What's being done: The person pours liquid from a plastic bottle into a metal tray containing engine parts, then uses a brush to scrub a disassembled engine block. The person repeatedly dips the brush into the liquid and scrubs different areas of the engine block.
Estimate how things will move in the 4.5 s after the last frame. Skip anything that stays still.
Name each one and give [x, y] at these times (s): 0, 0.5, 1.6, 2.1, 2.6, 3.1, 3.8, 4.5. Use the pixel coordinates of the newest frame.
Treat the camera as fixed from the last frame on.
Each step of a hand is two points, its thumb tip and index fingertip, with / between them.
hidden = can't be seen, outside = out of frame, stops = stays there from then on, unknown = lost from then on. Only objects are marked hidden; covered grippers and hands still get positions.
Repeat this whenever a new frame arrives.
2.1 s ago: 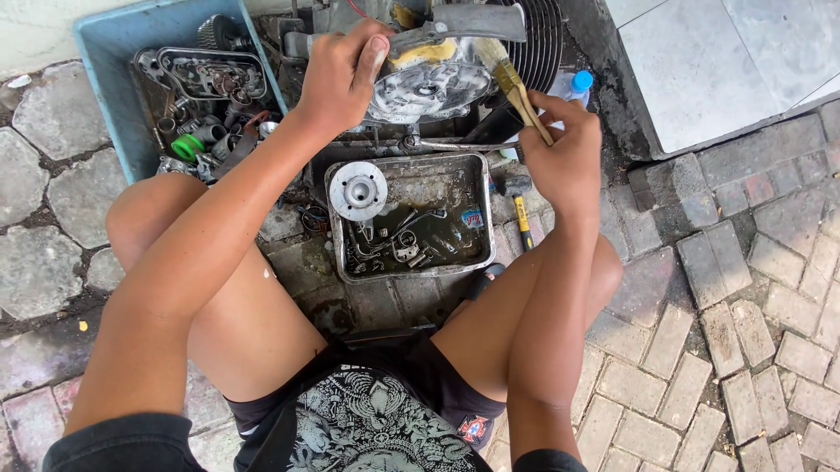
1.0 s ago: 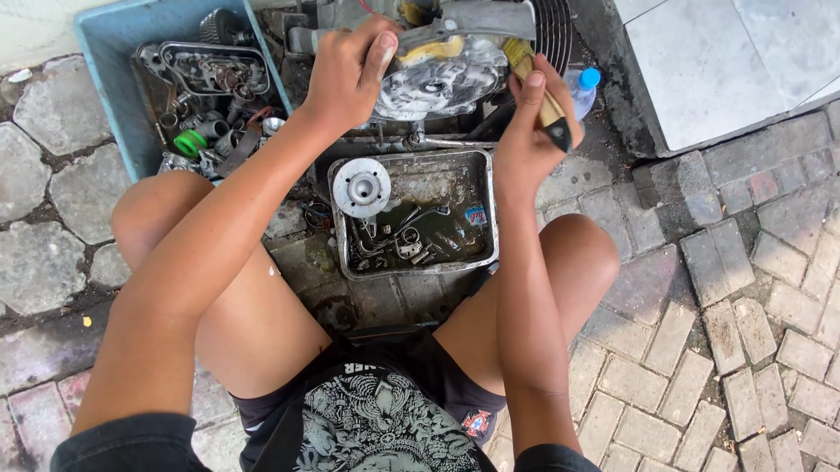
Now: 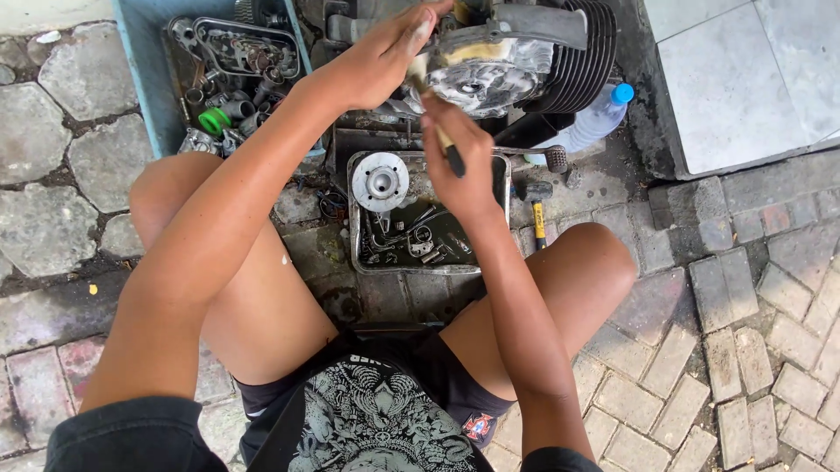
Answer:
wooden paintbrush with black tip: [436, 121] [442, 123] [419, 147] [414, 147] [429, 151] [489, 143] [532, 142] [534, 139]
left hand: [431, 23]/outside [436, 33]/[442, 0] [423, 62]/[441, 5] [428, 59]/outside [424, 59]/[440, 1] [422, 58]/outside [428, 59]/[435, 0] [432, 52]/outside
right hand: [425, 119]/[419, 105] [429, 115]/[420, 112] [422, 151]/[410, 134] [405, 144]/[397, 122] [423, 159]/[417, 135] [487, 139]/[496, 120] [539, 142]/[553, 121] [534, 136]/[550, 116]

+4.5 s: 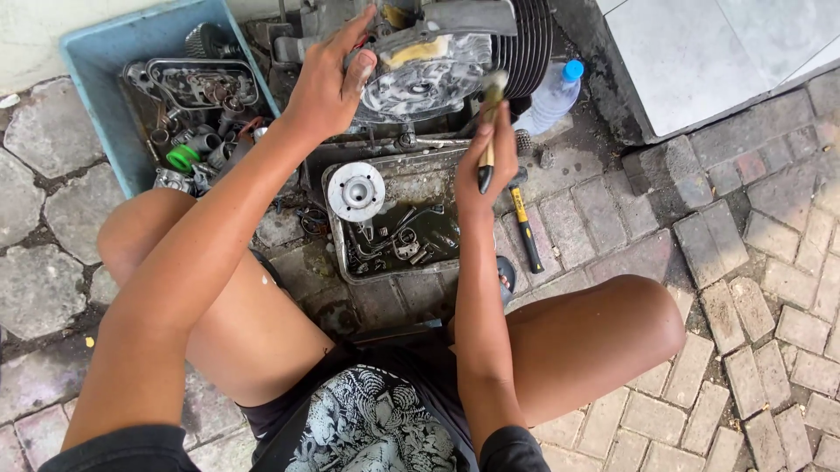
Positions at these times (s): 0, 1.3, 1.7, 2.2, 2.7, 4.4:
wooden paintbrush with black tip: [490, 128] [552, 51] [559, 58] [532, 69] [542, 20] hidden
left hand: [373, 59]/[372, 6] [375, 60]/[375, 5] [377, 62]/[379, 7] [372, 60]/[377, 6] [369, 54]/[375, 4] [348, 39]/[357, 16]
right hand: [489, 125]/[502, 104] [544, 41]/[526, 41] [542, 43]/[531, 24] [521, 59]/[507, 50] outside/[547, 34] outside

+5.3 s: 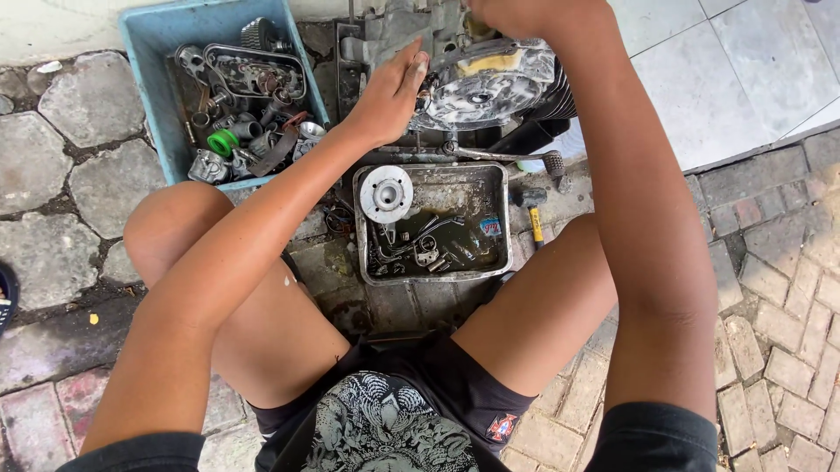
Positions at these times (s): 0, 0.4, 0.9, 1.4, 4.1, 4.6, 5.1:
wooden paintbrush with black tip: hidden [448, 4] [488, 7] outside hidden hidden hidden
left hand: [425, 60]/[422, 34] [424, 58]/[422, 33] [427, 54]/[434, 37] [428, 51]/[439, 70] [427, 47]/[442, 53] [442, 68]/[433, 45] [435, 78]/[430, 47]
right hand: [489, 2]/[507, 15] outside/[486, 10] outside outside unknown

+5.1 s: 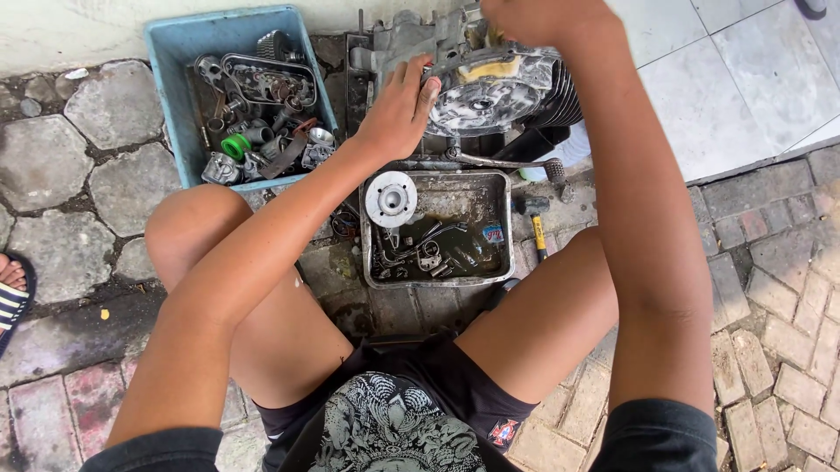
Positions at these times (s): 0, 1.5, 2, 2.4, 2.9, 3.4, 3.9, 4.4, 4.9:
wooden paintbrush with black tip: hidden [408, 12] [368, 28] [352, 35] [340, 61] [369, 102] [377, 113] [394, 148] [413, 164]
left hand: [437, 84]/[432, 56] [436, 140]/[411, 83] [435, 190]/[437, 191] [439, 193]/[414, 207] [415, 206]/[408, 211] [424, 218]/[418, 211] [387, 257]/[370, 257] [433, 69]/[449, 45] [443, 78]/[441, 66]
right hand: outside/[518, 6] [399, 6]/[427, 29] [356, 35]/[362, 29] [345, 32]/[353, 31] [344, 57]/[344, 61] [356, 132]/[360, 125] [370, 143]/[373, 125] [392, 147]/[387, 125] [411, 159]/[413, 146]

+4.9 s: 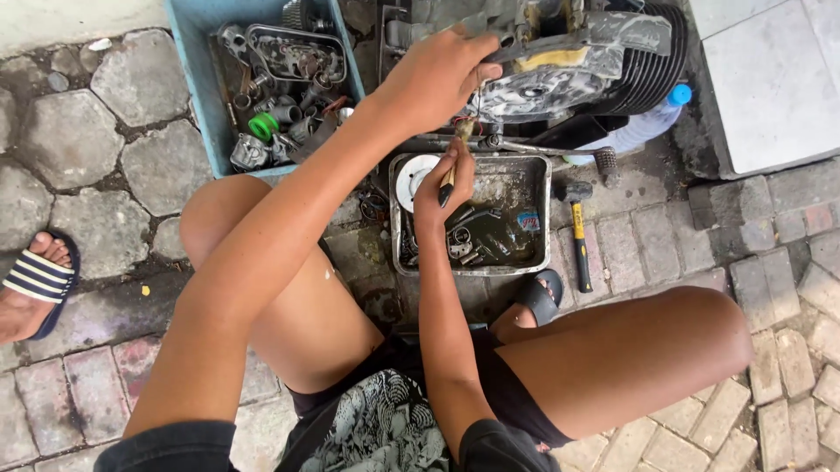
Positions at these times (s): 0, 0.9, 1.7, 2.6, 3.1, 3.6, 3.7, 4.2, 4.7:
wooden paintbrush with black tip: [454, 161] [414, 161] [442, 168] [463, 163] [445, 164] [461, 161] [463, 160] [478, 164] [480, 167]
left hand: [496, 70]/[494, 55] [502, 74]/[496, 53] [515, 72]/[500, 59] [550, 53]/[561, 28] [548, 56]/[534, 60] [543, 53]/[533, 48] [551, 53]/[541, 51] [550, 54]/[525, 69] [555, 54]/[532, 65]
right hand: [452, 156]/[455, 141] [408, 157]/[410, 130] [441, 162]/[435, 153] [467, 155]/[462, 158] [440, 152]/[440, 159] [463, 148]/[457, 148] [465, 159]/[463, 157] [479, 162]/[477, 164] [481, 161]/[477, 166]

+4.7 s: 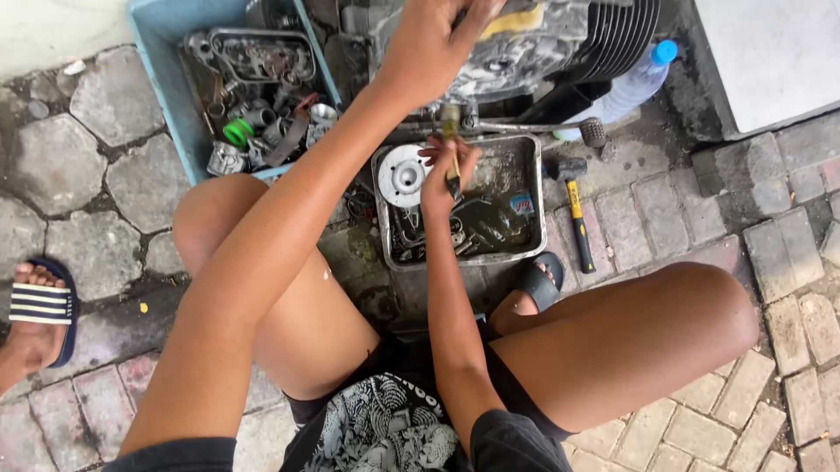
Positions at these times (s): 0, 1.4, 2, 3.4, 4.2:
wooden paintbrush with black tip: [451, 148] [405, 138] [404, 139] [331, 109] [365, 46]
left hand: [494, 12]/[479, 29] outside/[468, 50] [490, 12]/[460, 56] [472, 38]/[471, 2] [545, 54]/outside
right hand: [451, 143]/[449, 148] [415, 136]/[408, 139] [410, 133]/[408, 135] [359, 167]/[351, 155] [364, 67]/[364, 70]

